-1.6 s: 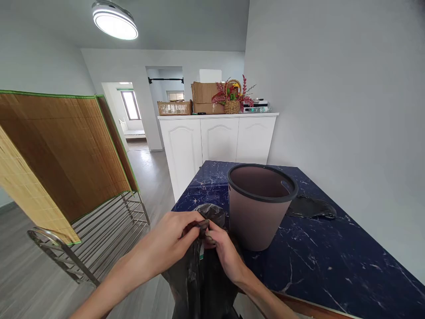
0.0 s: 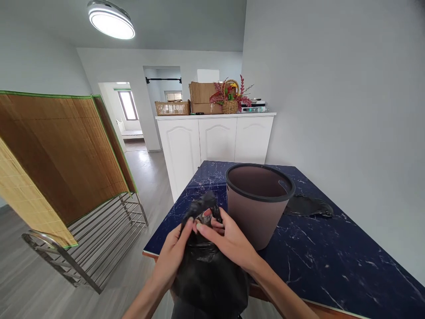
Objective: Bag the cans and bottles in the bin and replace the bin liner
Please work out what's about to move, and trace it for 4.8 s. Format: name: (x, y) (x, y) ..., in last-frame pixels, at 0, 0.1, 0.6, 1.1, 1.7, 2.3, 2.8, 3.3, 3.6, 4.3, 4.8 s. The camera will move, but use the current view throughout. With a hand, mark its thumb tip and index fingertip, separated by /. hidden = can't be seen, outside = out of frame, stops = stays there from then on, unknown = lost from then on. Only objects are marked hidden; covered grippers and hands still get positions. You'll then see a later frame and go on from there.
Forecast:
black trash bag filled with cans and bottles: (208, 270) (208, 269) (207, 264) (203, 267) (199, 270) (200, 271) (199, 273) (200, 276) (201, 275) (195, 273) (193, 270)
left hand: (196, 221)/(198, 236) (187, 216)/(189, 231) (165, 208)/(165, 219) (175, 210)/(174, 225) (184, 221)/(185, 234) (189, 221)/(187, 223) (196, 233)/(197, 242) (199, 246)/(208, 240) (190, 243)/(194, 249) (193, 219)/(198, 230) (179, 208)/(183, 224)
right hand: (202, 221)/(201, 222) (211, 218)/(206, 221) (265, 248)/(254, 233) (226, 208)/(213, 213) (203, 209)/(204, 224) (201, 219)/(208, 231) (189, 240)/(191, 237) (205, 215)/(194, 233) (204, 250)/(192, 258) (201, 241)/(187, 235) (207, 254)/(191, 243)

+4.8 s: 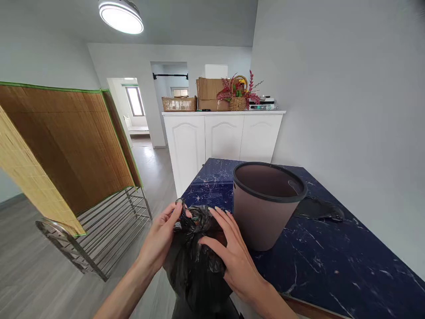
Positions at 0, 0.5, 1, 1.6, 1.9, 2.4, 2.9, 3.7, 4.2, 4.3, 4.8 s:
black trash bag filled with cans and bottles: (198, 266) (197, 264) (192, 266) (189, 268) (191, 263) (264, 287) (377, 262) (368, 244) (374, 248) stops
empty black bin liner: (319, 209) (319, 209) (319, 209) (319, 209) (319, 209) (319, 209) (319, 209) (319, 209) (319, 209) (319, 209) (308, 210)
left hand: (185, 202)/(188, 219) (176, 201)/(175, 218) (174, 200)/(176, 215) (177, 197)/(178, 211) (178, 201)/(180, 212) (174, 207)/(180, 216) (193, 215)/(191, 221) (196, 218)/(193, 220) stops
right hand: (211, 251)/(196, 238) (230, 264)/(217, 259) (201, 246)/(191, 234) (197, 243)/(188, 234) (202, 240)/(193, 236) (312, 292)/(310, 288) (414, 241)/outside (366, 243)/(371, 231) unknown

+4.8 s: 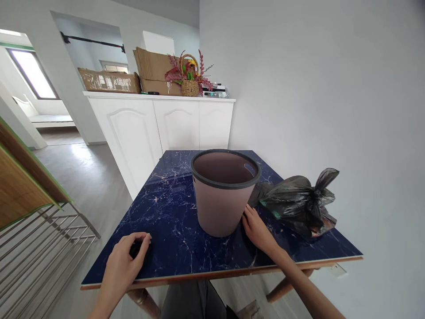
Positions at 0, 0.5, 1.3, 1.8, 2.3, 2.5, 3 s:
empty black bin liner: (262, 192) (269, 219) (253, 255) hidden hidden hidden hidden
left hand: (152, 237)/(149, 238) (192, 240)/(193, 237) (195, 246)/(193, 224) (174, 220)/(166, 231) unknown
right hand: (245, 215)/(238, 202) (292, 236)/(284, 219) (257, 255)/(244, 239) (253, 269)/(246, 259) (181, 290)/(180, 254) (189, 294)/(165, 290) (191, 291)/outside

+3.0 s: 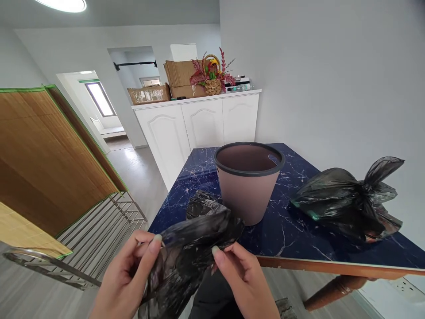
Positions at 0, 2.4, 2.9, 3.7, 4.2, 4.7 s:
empty black bin liner: (189, 248) (222, 189) hidden (237, 155) (241, 156) (237, 154)
right hand: (214, 246)/(213, 269) (264, 158)/(271, 135) unknown

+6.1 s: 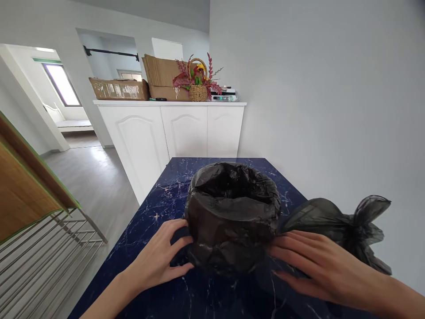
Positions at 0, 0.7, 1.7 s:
empty black bin liner: (232, 213) (242, 196) (288, 179)
mauve waste bin with black rim: (231, 229) (244, 207) (283, 194)
left hand: (188, 258)/(191, 242) (190, 248)/(182, 214) (169, 261)/(170, 241)
right hand: (285, 265)/(271, 258) (259, 203)/(257, 194) (287, 226)/(284, 224)

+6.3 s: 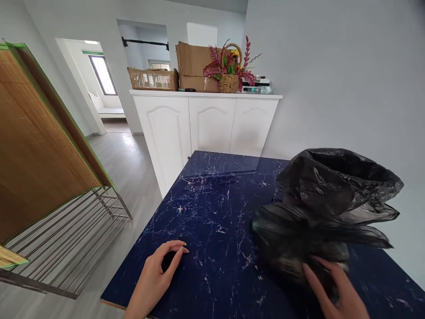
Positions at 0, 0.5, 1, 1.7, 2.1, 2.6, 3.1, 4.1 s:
black trash bag filled with cans and bottles: (259, 227) (226, 210) (235, 209) (228, 209) (228, 212) (230, 211) (235, 211) (231, 231)
left hand: (183, 250)/(187, 245) (195, 225)/(195, 215) (216, 208)/(221, 198) (206, 199)/(199, 189) (203, 197)/(194, 189) (189, 199)/(192, 190) (203, 198)/(197, 182) (213, 251)/(216, 261)

